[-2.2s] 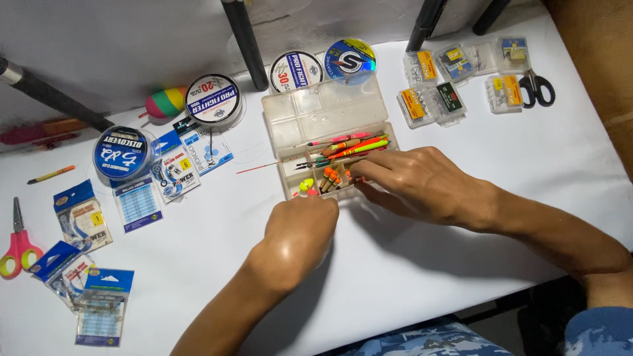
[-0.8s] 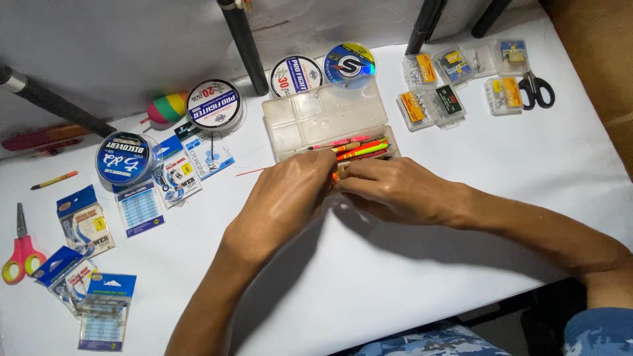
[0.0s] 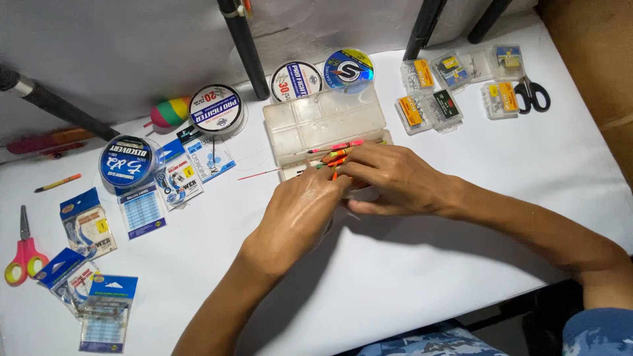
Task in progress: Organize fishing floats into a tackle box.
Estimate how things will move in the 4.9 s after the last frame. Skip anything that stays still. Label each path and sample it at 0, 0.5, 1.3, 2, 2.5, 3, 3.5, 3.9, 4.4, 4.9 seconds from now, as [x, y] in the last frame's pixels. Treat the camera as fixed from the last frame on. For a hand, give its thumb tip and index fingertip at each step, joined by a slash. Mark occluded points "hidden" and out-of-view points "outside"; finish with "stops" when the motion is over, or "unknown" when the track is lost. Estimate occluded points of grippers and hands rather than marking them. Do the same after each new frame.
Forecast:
clear plastic tackle box: [330, 144] [328, 145] [331, 150] [337, 150] [325, 155] [310, 130] [301, 104] [313, 121] [327, 126] [327, 126]
float with long thin red antenna: [272, 171] [272, 171] [290, 189] [300, 223] [324, 239] [352, 238] stops
green float: hidden hidden hidden hidden hidden [353, 174] [339, 183] [339, 183] [339, 183] [344, 202]
pink and yellow oval float: hidden hidden hidden hidden hidden [344, 203] [346, 196] [346, 196] [346, 196] [353, 214]
small neon yellow float: [303, 190] [303, 190] [303, 190] [303, 190] [303, 190] [303, 190] [303, 190] [303, 190] [304, 195] [293, 174]
left hand: [326, 198]/[343, 195] [305, 210]/[310, 211] [298, 186]/[288, 150] [302, 211]/[290, 170] [278, 199]/[282, 180] [278, 183]/[261, 161] [280, 166]/[259, 139] [284, 164]/[255, 135] [309, 202]/[292, 196] [294, 183]/[287, 164]
right hand: [345, 197]/[349, 179] [340, 195]/[344, 167] [329, 201]/[319, 161] [320, 214]/[305, 195] [322, 216]/[304, 197] [326, 226]/[319, 173] [328, 219]/[323, 149] [332, 217]/[326, 158] [336, 232]/[329, 166] [341, 236]/[334, 181]

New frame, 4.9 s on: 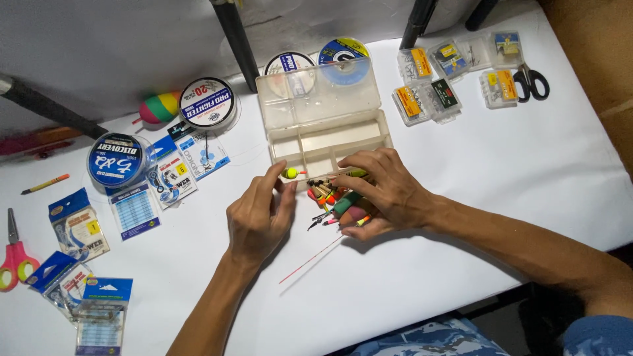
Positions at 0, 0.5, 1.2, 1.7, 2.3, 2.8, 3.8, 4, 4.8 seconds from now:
green float: [344, 204] [346, 204] [356, 193] [339, 217] [335, 206] [339, 194] [317, 141] [317, 148] [319, 147]
small orange-capped wooden float: hidden hidden [315, 199] [315, 185] [316, 166] stops
left hand: [292, 182]/[284, 163] [314, 199]/[321, 188] [312, 204]/[307, 199] [295, 176]/[308, 159] [301, 182]/[304, 169] [287, 205]/[284, 203] [299, 186]/[295, 180] [299, 187]/[295, 181] [296, 184]/[293, 175]
right hand: [341, 235]/[333, 179] [346, 213]/[339, 185] [351, 200]/[355, 181] [341, 217]/[336, 209] [341, 207]/[339, 200] [347, 199]/[344, 191] [331, 141]/[320, 129] [334, 154]/[320, 141] [362, 200]/[351, 182]

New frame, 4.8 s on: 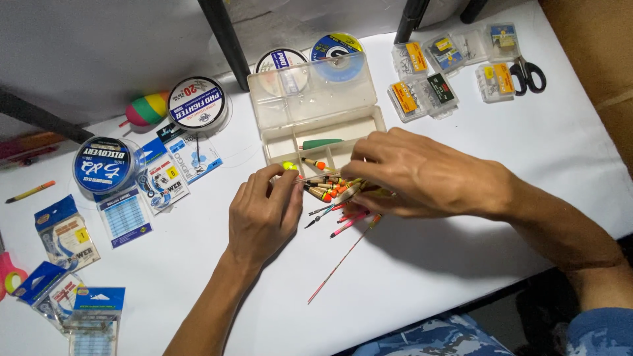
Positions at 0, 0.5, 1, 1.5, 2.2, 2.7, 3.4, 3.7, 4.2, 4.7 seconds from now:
pink and yellow oval float: [358, 203] [337, 149] [328, 131] [335, 129] stops
slim white float with black tip: hidden hidden hidden [369, 175] [366, 153] [336, 133] [334, 124] stops
fat cream float with orange tip: hidden hidden [372, 179] [372, 179] [372, 179] [372, 179] [372, 179] [368, 178] [366, 181] [369, 136]
left hand: [297, 182]/[293, 172] [299, 183]/[297, 174] [298, 183]/[296, 174] [318, 209]/[313, 202] [309, 198]/[298, 174] [302, 191]/[299, 167] [312, 196]/[312, 185] [312, 197]/[311, 192] [318, 140]/[315, 130] [301, 139]/[295, 136]
right hand: [365, 195]/[353, 178] [352, 157]/[344, 145] [350, 142]/[337, 137] [374, 178]/[370, 167] [378, 159]/[373, 154] [363, 136]/[362, 136] [395, 187]/[405, 178] [386, 184]/[396, 180] [383, 188]/[393, 183] [394, 147]/[401, 136]

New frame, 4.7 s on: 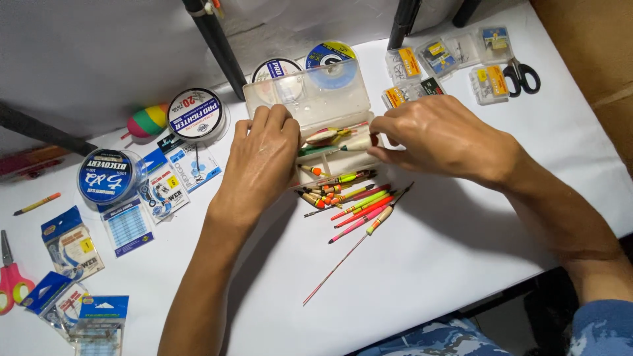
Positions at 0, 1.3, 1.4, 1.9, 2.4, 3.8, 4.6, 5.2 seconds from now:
short float with neon yellow top: [344, 178] [344, 178] [337, 176] [341, 166] [344, 156] [350, 158] stops
orange-capped wooden float: [316, 201] [316, 201] [316, 201] [316, 201] [318, 191] [319, 173] stops
left hand: [295, 147]/[289, 144] [304, 175]/[308, 169] [303, 194]/[311, 192] [297, 192]/[304, 188] [294, 181]/[304, 176] [299, 204]/[312, 203] [299, 175]/[308, 167] [299, 184]/[308, 173]
right hand: [385, 152]/[392, 142] [372, 177]/[367, 170] [374, 194]/[369, 185] [371, 192]/[357, 185] [367, 158]/[368, 152] [380, 157]/[382, 156] [355, 205]/[350, 195] [359, 200]/[350, 195]

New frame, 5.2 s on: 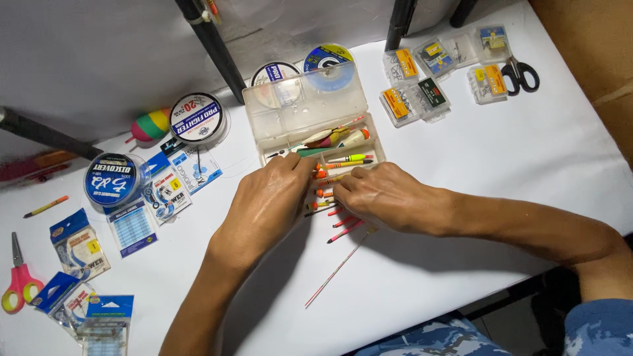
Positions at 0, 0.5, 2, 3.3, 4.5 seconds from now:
left hand: [300, 185]/[309, 174] [293, 183]/[303, 172] [292, 182]/[303, 172] [305, 198]/[315, 201] [300, 177]/[306, 164]
right hand: [361, 199]/[351, 195] [364, 201]/[351, 194] [375, 190]/[373, 191] [376, 163]/[369, 153] [364, 196]/[353, 191]

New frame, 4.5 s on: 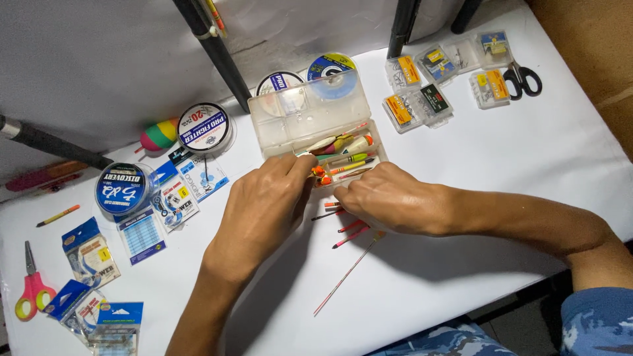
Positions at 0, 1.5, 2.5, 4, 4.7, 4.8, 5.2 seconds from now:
left hand: [301, 184]/[307, 171] [309, 185]/[303, 195] [306, 176]/[302, 174] [335, 175]/[322, 171] [310, 226]/[318, 217] [311, 228]/[317, 218] [316, 228]/[319, 217]
right hand: [365, 202]/[355, 197] [374, 163]/[374, 156] [369, 162]/[363, 156] [402, 148]/[416, 143] [402, 165]/[403, 158] [409, 180]/[415, 172] [401, 211]/[408, 213]

